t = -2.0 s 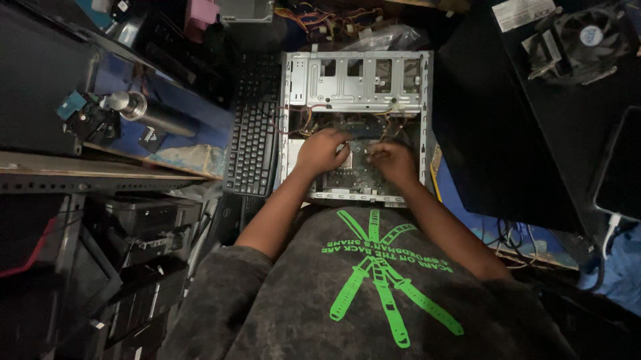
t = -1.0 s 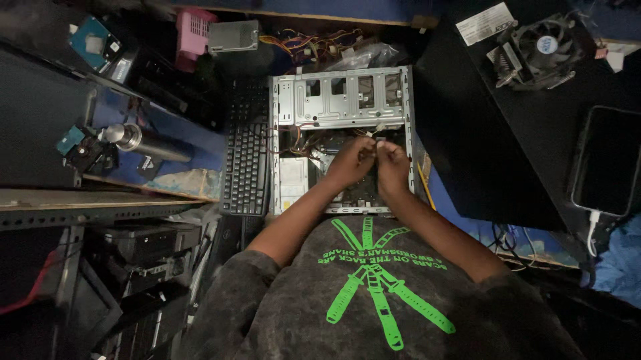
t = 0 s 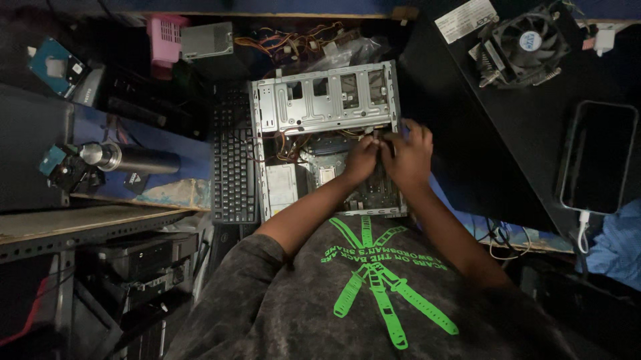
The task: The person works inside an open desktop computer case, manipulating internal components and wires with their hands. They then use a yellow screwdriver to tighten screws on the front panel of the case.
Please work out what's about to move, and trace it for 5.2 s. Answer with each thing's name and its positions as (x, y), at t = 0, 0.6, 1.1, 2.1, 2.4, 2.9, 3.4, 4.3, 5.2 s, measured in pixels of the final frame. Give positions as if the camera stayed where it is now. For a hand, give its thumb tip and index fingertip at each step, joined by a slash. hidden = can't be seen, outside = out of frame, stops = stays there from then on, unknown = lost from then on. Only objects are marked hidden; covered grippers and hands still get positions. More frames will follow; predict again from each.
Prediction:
black internal cable: (369, 139) (370, 139) (369, 138) (370, 136) (371, 136) (374, 134) (341, 154) (327, 158) (322, 153)
left hand: (377, 141)/(380, 143) (380, 139)/(388, 141) (377, 138)/(384, 142) (380, 137)/(383, 144) (380, 135)/(382, 142) (380, 136)/(383, 143) (317, 168)/(318, 150) (303, 167)/(299, 156) (303, 170)/(302, 156)
right hand: (385, 146)/(388, 135) (387, 142)/(387, 134) (386, 140)/(388, 135) (388, 141)/(383, 130) (389, 141)/(382, 129) (392, 142)/(392, 128) (395, 143)/(395, 128) (393, 135)/(398, 127) (357, 178)/(357, 167)

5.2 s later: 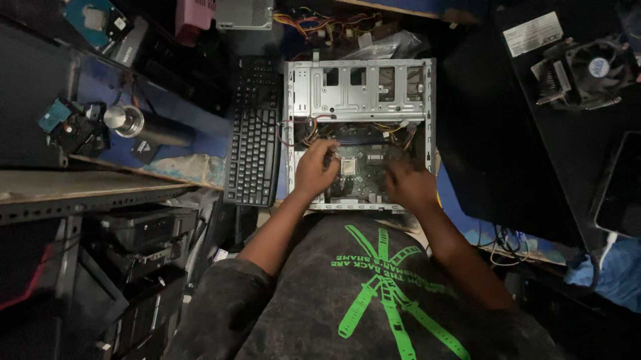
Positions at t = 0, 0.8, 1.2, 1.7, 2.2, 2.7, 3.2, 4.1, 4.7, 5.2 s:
right hand: (387, 175)/(389, 163) (365, 181)/(368, 179) (364, 184)/(370, 183) (364, 186)/(367, 182) (376, 187)/(381, 179) (601, 204)/outside (610, 192)/outside (392, 189)/(393, 176) (388, 186)/(392, 173) (388, 186)/(397, 182)

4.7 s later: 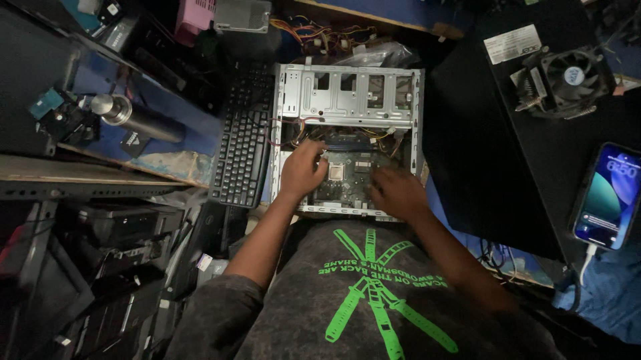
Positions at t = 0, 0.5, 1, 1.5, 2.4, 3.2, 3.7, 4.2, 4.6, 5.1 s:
left hand: (324, 159)/(324, 148) (325, 157)/(325, 148) (325, 157)/(325, 148) (325, 158)/(326, 149) (328, 159)/(330, 145) (335, 162)/(336, 138) (332, 160)/(333, 142) (330, 162)/(334, 149) (320, 141)/(322, 130) (312, 131)/(313, 123)
right hand: (370, 189)/(374, 177) (370, 190)/(379, 186) (369, 188)/(378, 185) (370, 185)/(376, 179) (372, 185)/(378, 181) (362, 195)/(371, 182) (368, 190)/(377, 179) (366, 187)/(376, 183) (368, 185)/(374, 173) (352, 177)/(356, 155)

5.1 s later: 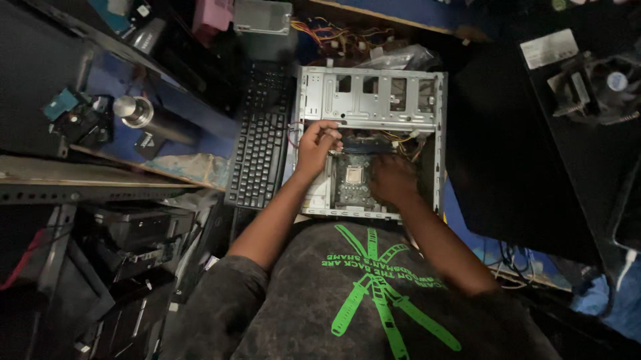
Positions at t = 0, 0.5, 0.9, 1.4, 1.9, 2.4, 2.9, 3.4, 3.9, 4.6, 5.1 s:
black internal cable: (361, 152) (356, 148) (352, 142) (352, 143) (352, 141) (352, 139) (359, 139) (373, 146) stops
left hand: (333, 134)/(335, 126) (338, 135)/(338, 128) (342, 133)/(341, 127) (344, 133)/(343, 127) (342, 135)/(343, 128) (343, 134)/(343, 127) (343, 135)/(343, 128) (356, 147)/(356, 135) (355, 147)/(356, 135) (355, 146)/(355, 135) (353, 142)/(353, 133)
right hand: (371, 181)/(375, 159) (359, 162)/(370, 146) (357, 166)/(350, 144) (350, 157)/(348, 142) (351, 154)/(350, 142) (352, 158)/(353, 149) (377, 160)/(381, 154) (388, 165)/(396, 146) (383, 167)/(390, 155) (380, 163)/(395, 144) (379, 165)/(395, 144)

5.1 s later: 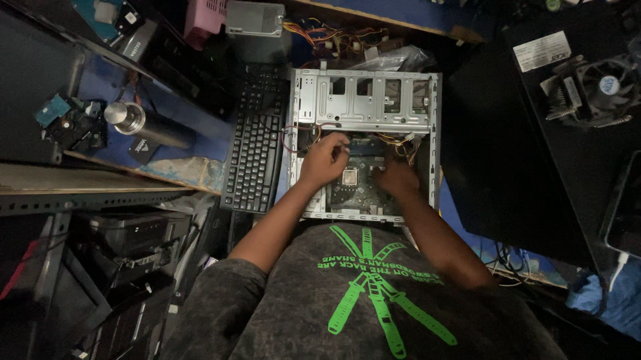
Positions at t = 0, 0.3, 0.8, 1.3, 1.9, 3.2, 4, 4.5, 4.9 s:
right hand: (372, 171)/(389, 149) (373, 170)/(385, 152) (374, 170)/(384, 150) (374, 168)/(383, 146) (369, 173)/(381, 162) (370, 174)/(392, 149) (369, 171)/(384, 155) (367, 174)/(388, 156) (370, 176)/(384, 172)

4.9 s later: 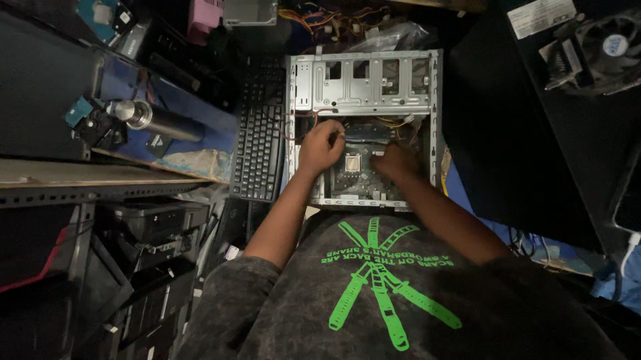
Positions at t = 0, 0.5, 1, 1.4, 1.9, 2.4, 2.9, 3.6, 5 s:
yellow screwdriver: (445, 185) (445, 185) (445, 185) (445, 185) (445, 185) (445, 185) (436, 182) (427, 178) (339, 232)
black internal cable: (363, 141) (363, 142) (363, 143) (365, 142) (363, 140) (350, 132) stops
left hand: (341, 135)/(341, 129) (344, 135)/(342, 129) (341, 136)/(341, 130) (347, 143)/(345, 133) (350, 144)/(347, 136) (282, 145)/(273, 139) (294, 164)/(288, 156) (280, 177)/(279, 173) (335, 212)/(340, 206)
right hand: (372, 161)/(387, 156) (369, 152)/(379, 137) (369, 156)/(383, 134) (370, 158)/(387, 141) (367, 154)/(376, 135) (378, 167)/(378, 155) (403, 152)/(404, 149) (422, 189)/(436, 186) (349, 268)/(344, 264)

